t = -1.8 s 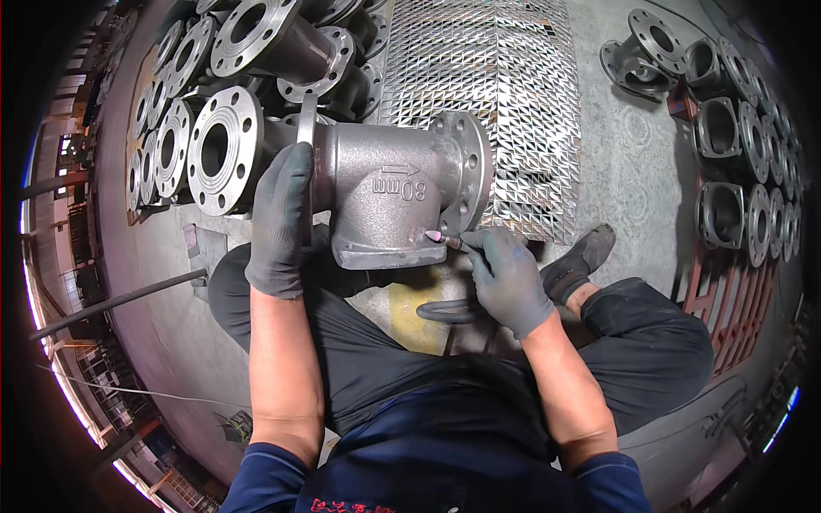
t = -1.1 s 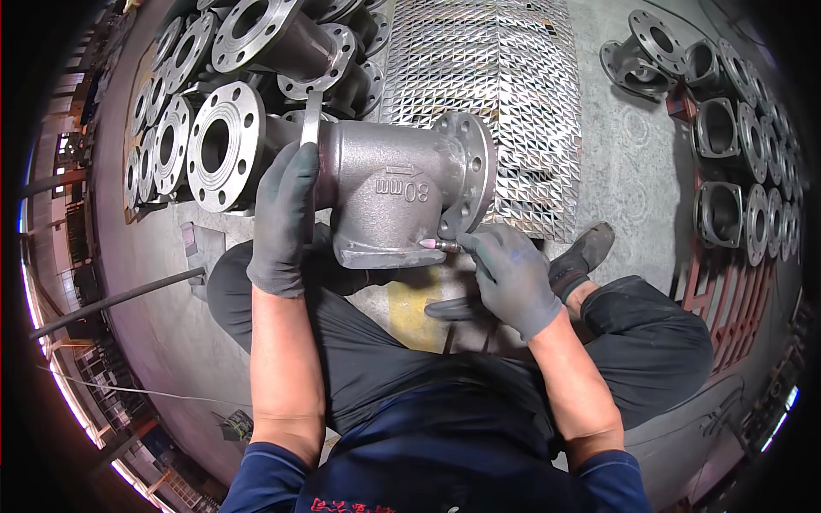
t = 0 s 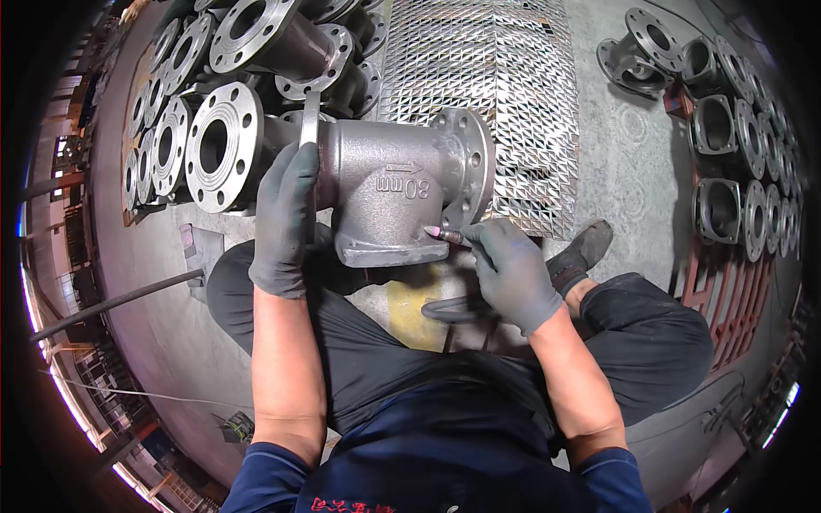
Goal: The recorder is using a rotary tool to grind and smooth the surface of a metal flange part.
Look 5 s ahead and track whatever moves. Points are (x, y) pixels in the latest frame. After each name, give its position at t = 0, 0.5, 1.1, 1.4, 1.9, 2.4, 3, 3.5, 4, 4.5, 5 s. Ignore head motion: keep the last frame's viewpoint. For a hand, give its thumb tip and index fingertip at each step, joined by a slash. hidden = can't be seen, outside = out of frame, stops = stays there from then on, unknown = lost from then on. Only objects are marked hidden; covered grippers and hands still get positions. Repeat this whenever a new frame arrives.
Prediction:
left hand: (306, 147)/(324, 161) (325, 158)/(331, 150) (330, 161)/(341, 167) (336, 167)/(345, 175) (346, 167)/(350, 170) (374, 157)/(350, 158) (362, 147)/(351, 165) (353, 148)/(347, 163) (348, 154)/(346, 151) (339, 143)/(351, 163) (355, 139)/(363, 161)
right hand: (476, 252)/(463, 234) (500, 277)/(494, 238) (511, 280)/(482, 238) (507, 280)/(470, 244) (500, 295)/(465, 252) (508, 277)/(501, 233) (491, 279)/(489, 235) (490, 276)/(490, 232) (485, 280)/(478, 234) (473, 289)/(462, 236) (469, 306)/(444, 247)

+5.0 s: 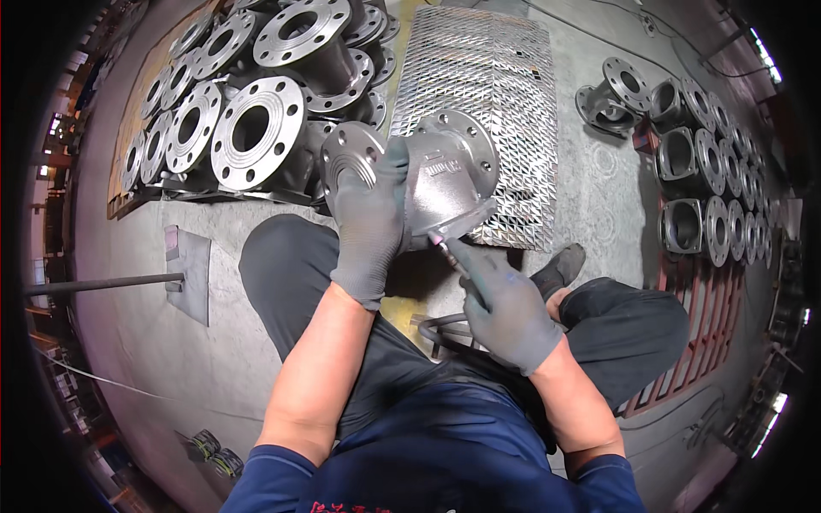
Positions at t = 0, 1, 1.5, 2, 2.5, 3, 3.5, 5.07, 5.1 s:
left hand: (392, 138)/(384, 165) (377, 144)/(380, 170) (369, 140)/(385, 175) (379, 143)/(383, 180) (374, 141)/(384, 168) (373, 145)/(372, 160) (353, 147)/(375, 165) stops
right hand: (471, 294)/(453, 238) (486, 288)/(473, 235) (478, 294)/(464, 243) (490, 285)/(464, 233) (497, 287)/(470, 238) (493, 281)/(482, 236) (495, 274)/(478, 230) (425, 214)/(396, 194) (426, 216)/(396, 196)

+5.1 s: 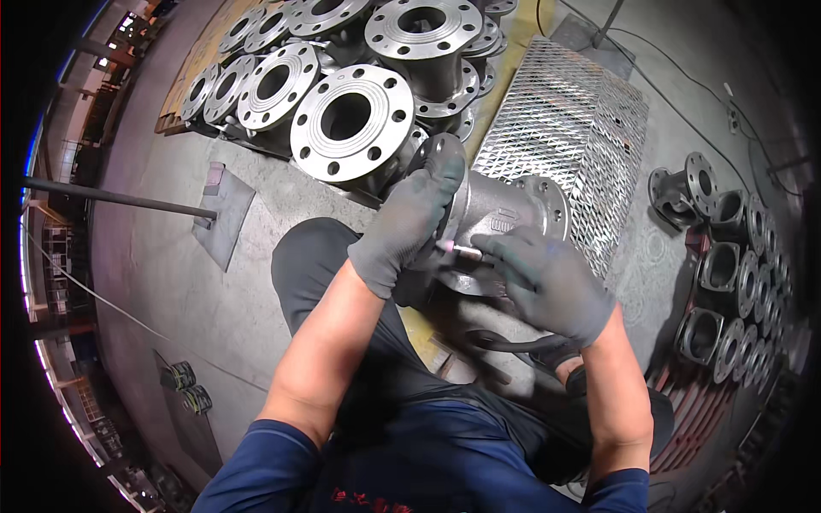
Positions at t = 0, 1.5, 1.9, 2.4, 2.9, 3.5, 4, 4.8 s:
left hand: (454, 170)/(462, 188) (459, 160)/(457, 205) (457, 164)/(462, 188) (454, 162)/(451, 207) (461, 192)/(464, 195) (446, 176)/(462, 199) (450, 157)/(461, 205) (448, 185)/(457, 186)

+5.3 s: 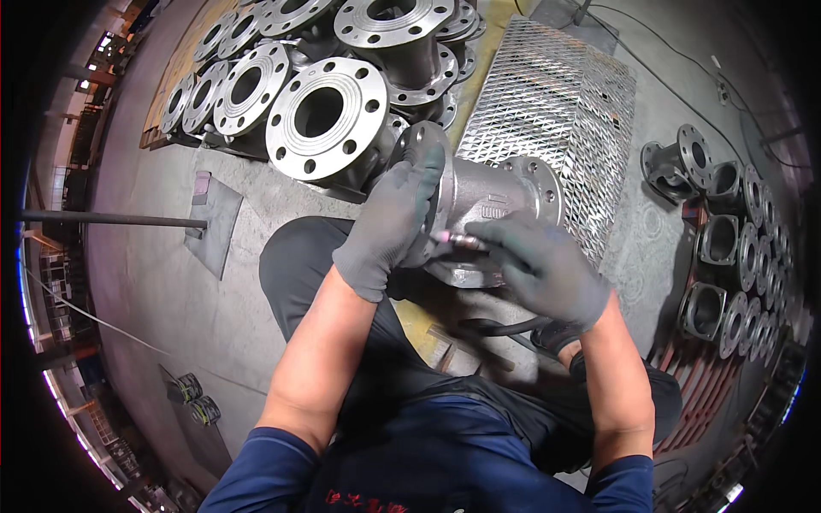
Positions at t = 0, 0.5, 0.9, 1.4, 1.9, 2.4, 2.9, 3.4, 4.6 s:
left hand: (431, 148)/(439, 192) (433, 155)/(445, 176) (427, 161)/(441, 173) (420, 158)/(444, 174) (422, 148)/(445, 179) (422, 150)/(439, 175) (431, 157)/(438, 181) (427, 156)/(434, 182) (444, 169)/(451, 179)
right hand: (501, 261)/(473, 230) (496, 262)/(473, 238) (497, 256)/(472, 234) (503, 250)/(475, 231) (500, 251)/(478, 231) (498, 258)/(472, 236) (493, 264)/(467, 243) (495, 263)/(473, 242) (508, 291)/(489, 262)

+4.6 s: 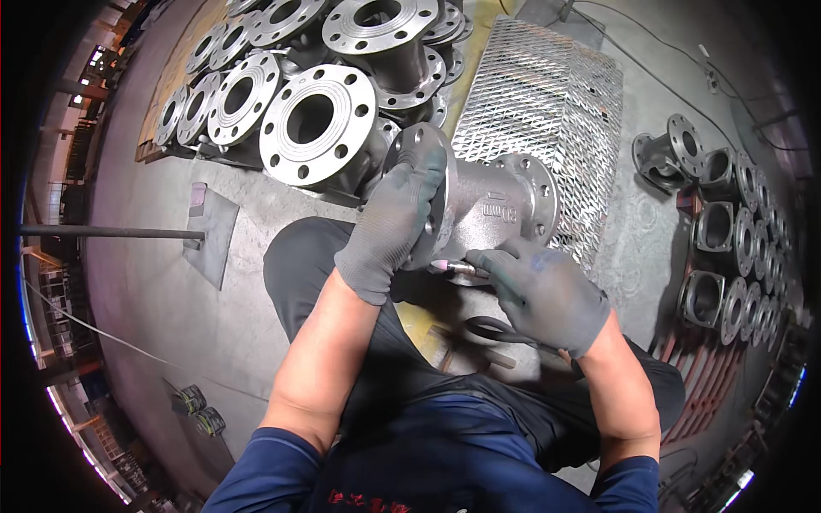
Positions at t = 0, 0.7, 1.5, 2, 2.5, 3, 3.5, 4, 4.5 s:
left hand: (432, 169)/(440, 178) (470, 163)/(474, 181) (467, 165)/(473, 186) (442, 167)/(457, 184) (433, 170)/(449, 183) (435, 171)/(452, 186) (404, 197)/(414, 178) (384, 201)/(400, 185) (414, 239)/(406, 218)
right hand: (502, 286)/(481, 258) (548, 279)/(532, 250) (528, 286)/(515, 264) (520, 232)/(501, 203) (507, 254)/(481, 230) (507, 276)/(483, 250) (469, 217)/(448, 200) (454, 217)/(431, 198) (456, 341)/(456, 304)

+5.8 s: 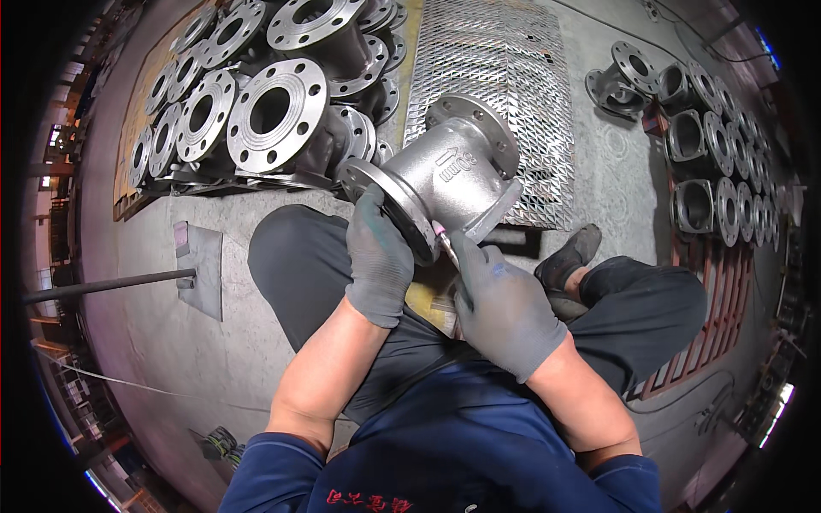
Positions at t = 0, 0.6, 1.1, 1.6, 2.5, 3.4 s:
left hand: (388, 190)/(403, 181) (363, 142)/(400, 141) (368, 148)/(401, 144) (365, 144)/(400, 140) (377, 154)/(400, 144) (371, 146)/(384, 136)
right hand: (459, 289)/(459, 237) (465, 188)/(441, 166) (464, 219)/(434, 208) (462, 206)/(441, 191) (466, 213)/(444, 203) (530, 134)/(520, 118)

